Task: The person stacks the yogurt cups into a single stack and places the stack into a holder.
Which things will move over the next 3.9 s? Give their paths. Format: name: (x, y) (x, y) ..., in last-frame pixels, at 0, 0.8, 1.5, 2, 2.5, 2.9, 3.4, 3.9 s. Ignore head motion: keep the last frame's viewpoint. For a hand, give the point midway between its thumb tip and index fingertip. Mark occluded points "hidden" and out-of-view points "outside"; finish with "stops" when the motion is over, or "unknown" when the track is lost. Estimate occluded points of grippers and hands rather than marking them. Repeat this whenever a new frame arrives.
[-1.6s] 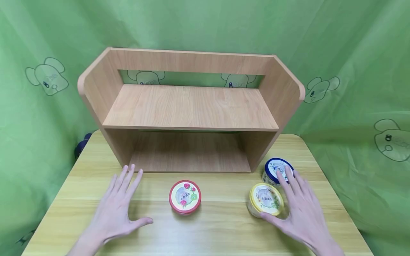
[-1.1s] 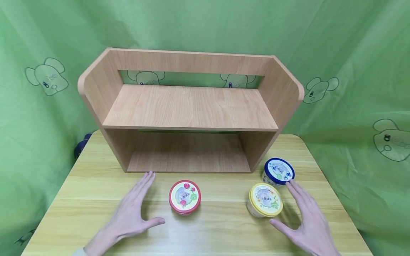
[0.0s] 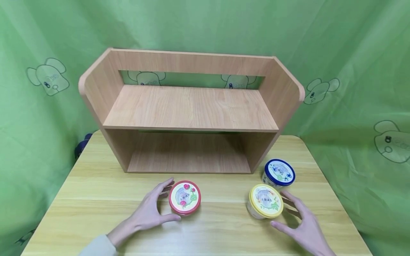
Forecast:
yellow-lidded yogurt cup: (265, 201) (265, 201) (265, 202) (264, 201) (258, 200) (250, 197) (243, 195) (235, 192)
right hand: (285, 204) (281, 202) (280, 202) (279, 203) (273, 200) (265, 198) (258, 194) (250, 192)

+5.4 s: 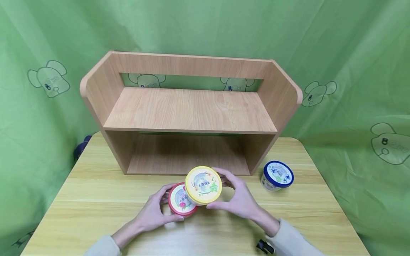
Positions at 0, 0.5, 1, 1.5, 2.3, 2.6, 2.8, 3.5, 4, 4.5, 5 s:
red-lidded yogurt cup: (183, 202) (182, 204) (182, 209) (182, 210) stops
yellow-lidded yogurt cup: (203, 186) (195, 187) (190, 189) (188, 189) stops
right hand: (219, 185) (211, 185) (207, 186) (204, 185) (203, 186) (204, 186) (208, 185) (230, 183) (253, 180) (274, 178) (295, 175)

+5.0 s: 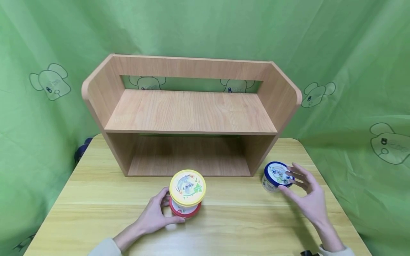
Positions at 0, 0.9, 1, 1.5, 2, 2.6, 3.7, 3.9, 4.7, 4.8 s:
blue-lidded yogurt cup: (277, 176) (277, 176) (277, 176) (277, 176) (277, 176) (278, 176) (286, 181) (285, 181) (275, 179) (274, 178)
right hand: (296, 175) (303, 174) (302, 175) (298, 176) (295, 176) (293, 175) (299, 180) (300, 180) (290, 179) (287, 179)

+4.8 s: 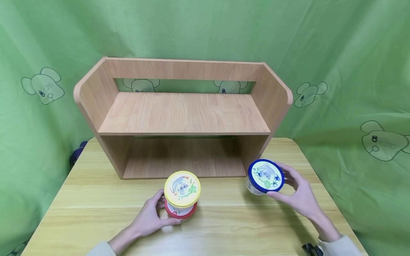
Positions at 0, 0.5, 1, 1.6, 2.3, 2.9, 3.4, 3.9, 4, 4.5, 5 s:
blue-lidded yogurt cup: (265, 177) (254, 174) (244, 170) (233, 167) (212, 169) (195, 172) (190, 174) (186, 175) stops
right hand: (281, 178) (270, 173) (260, 169) (249, 166) (229, 167) (212, 169) (206, 170) (202, 169) (201, 170) (200, 170) (204, 168)

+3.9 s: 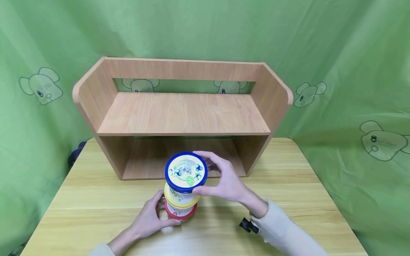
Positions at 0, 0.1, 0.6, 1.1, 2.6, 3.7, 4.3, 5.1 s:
red-lidded yogurt cup: (181, 215) (181, 215) (181, 215) (180, 215) (181, 216) (181, 216) (181, 216) (184, 206)
yellow-lidded yogurt cup: (181, 201) (181, 201) (181, 201) (181, 201) (181, 201) (181, 201) (181, 201) (192, 196)
blue-lidded yogurt cup: (186, 175) (185, 176) (184, 176) (184, 176) (184, 176) (184, 176) (184, 176) (185, 164)
left hand: (188, 204) (188, 204) (188, 204) (188, 204) (188, 203) (188, 204) (188, 204) (191, 195)
right hand: (202, 170) (201, 170) (200, 170) (205, 168) (300, 117) (296, 100) stops

